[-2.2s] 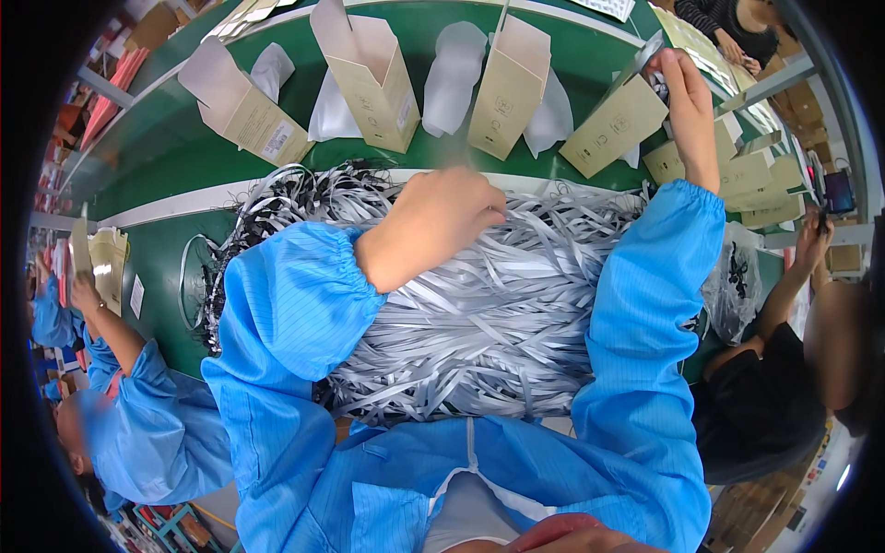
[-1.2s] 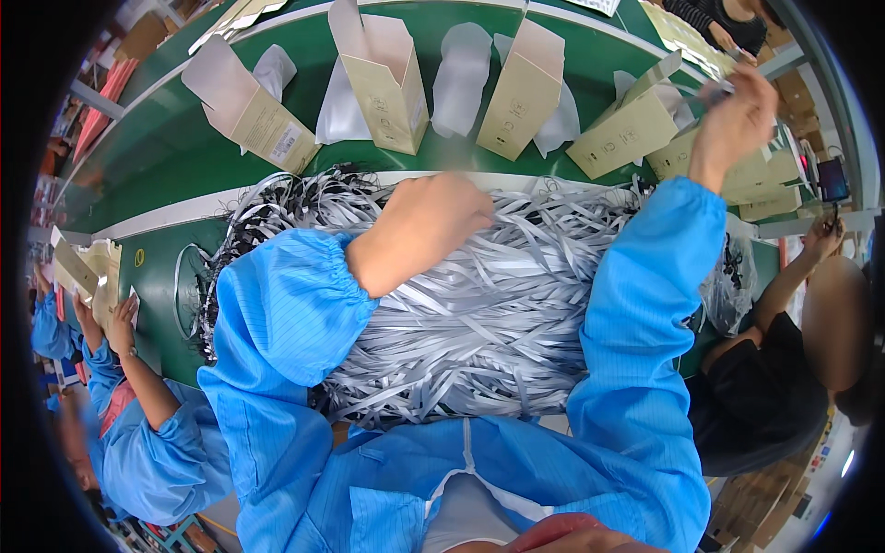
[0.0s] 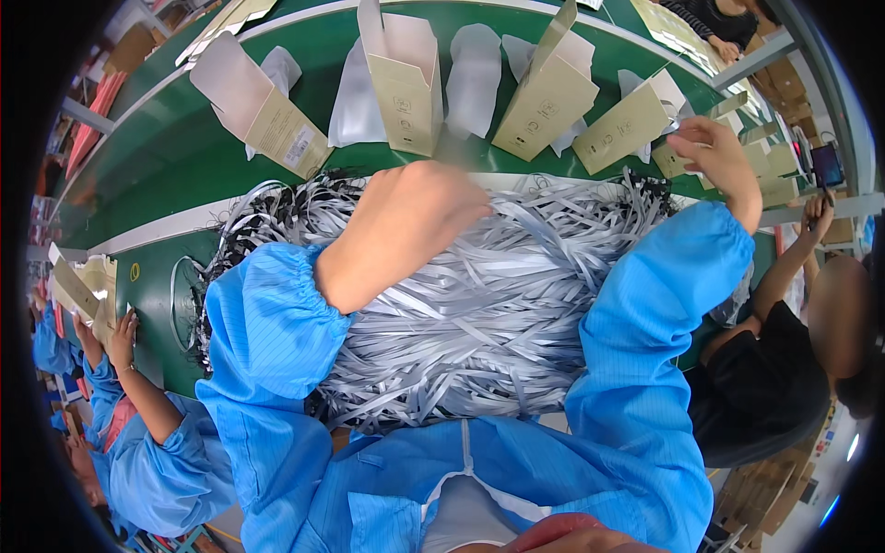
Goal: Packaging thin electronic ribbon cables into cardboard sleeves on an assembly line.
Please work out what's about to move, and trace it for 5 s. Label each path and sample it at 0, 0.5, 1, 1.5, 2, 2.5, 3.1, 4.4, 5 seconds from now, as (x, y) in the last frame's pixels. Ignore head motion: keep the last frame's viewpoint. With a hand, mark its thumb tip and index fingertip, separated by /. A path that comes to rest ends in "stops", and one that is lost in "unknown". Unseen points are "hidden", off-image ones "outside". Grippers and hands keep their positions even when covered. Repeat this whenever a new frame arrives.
gray ribbon strap with black clip: (509, 207) (515, 209) (282, 126) (554, 162) (498, 194) (499, 194) (694, 91) hidden hidden
gray ribbon strap with black clip: hidden hidden hidden hidden hidden hidden hidden (331, 154) (577, 117)
left hand: (476, 212)/(476, 202) (478, 207)/(486, 191) (104, 130)/(129, 80) (510, 261)/(519, 247) (484, 184)/(500, 175) (499, 183)/(513, 163) (464, 228)/(463, 216) (252, 143)/(307, 50) (506, 185)/(500, 177)
right hand: (673, 130)/(676, 126) (708, 81)/(704, 90) (478, 230)/(440, 218) (642, 32)/(629, 69) (474, 115)/(513, 123) (559, 71)/(510, 134) (757, 88)/(733, 76) (425, 253)/(373, 222) (677, 52)/(658, 90)

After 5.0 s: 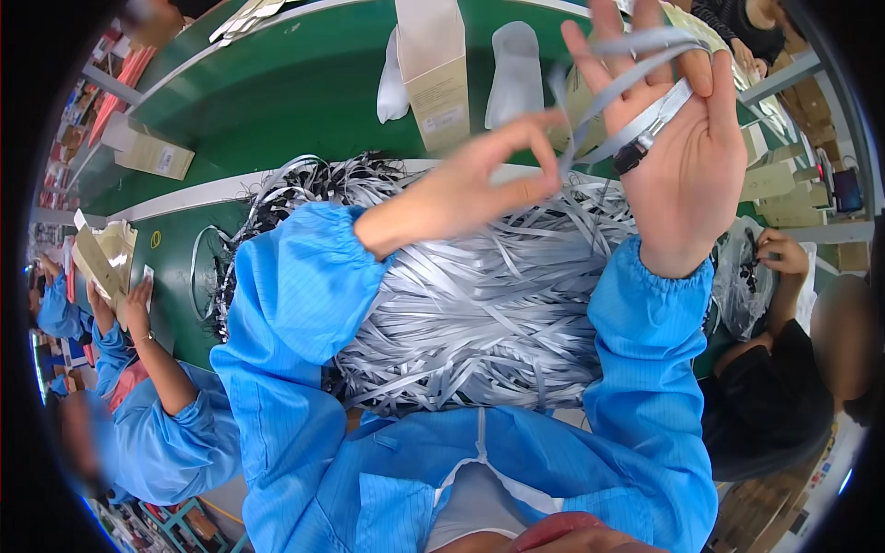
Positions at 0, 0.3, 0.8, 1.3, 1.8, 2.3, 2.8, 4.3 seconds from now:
gray ribbon strap with black clip: (629, 111) (613, 151) (583, 144) (738, 89) hidden hidden hidden hidden
gray ribbon strap with black clip: hidden hidden hidden hidden (566, 168) (561, 200) (558, 200) (550, 131)
left hand: (551, 173)/(544, 164) (559, 194)/(558, 182) (546, 142)/(560, 122) (507, 207)/(508, 185) (502, 192)/(499, 186) (528, 207)/(519, 193) (553, 195)/(551, 173) (536, 140)/(535, 117)
right hand: (730, 59)/(715, 95) (762, 85)/(700, 96) (641, 56)/(606, 43) (797, 97)/(771, 74) (690, 47)/(659, 42) (769, 66)/(722, 16) (475, 291)/(421, 219) (574, 66)/(536, 126)

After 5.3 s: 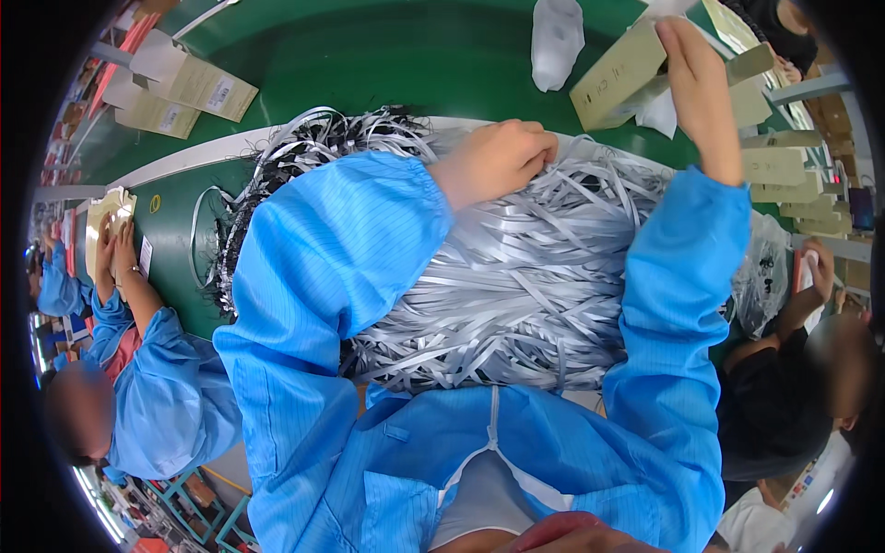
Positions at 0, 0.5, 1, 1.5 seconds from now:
left hand: (539, 159)/(544, 160) (543, 157)/(546, 157) (443, 125)/(447, 103) (374, 451)/(373, 449)
right hand: (675, 30)/(669, 24) (676, 63)/(680, 54) unknown

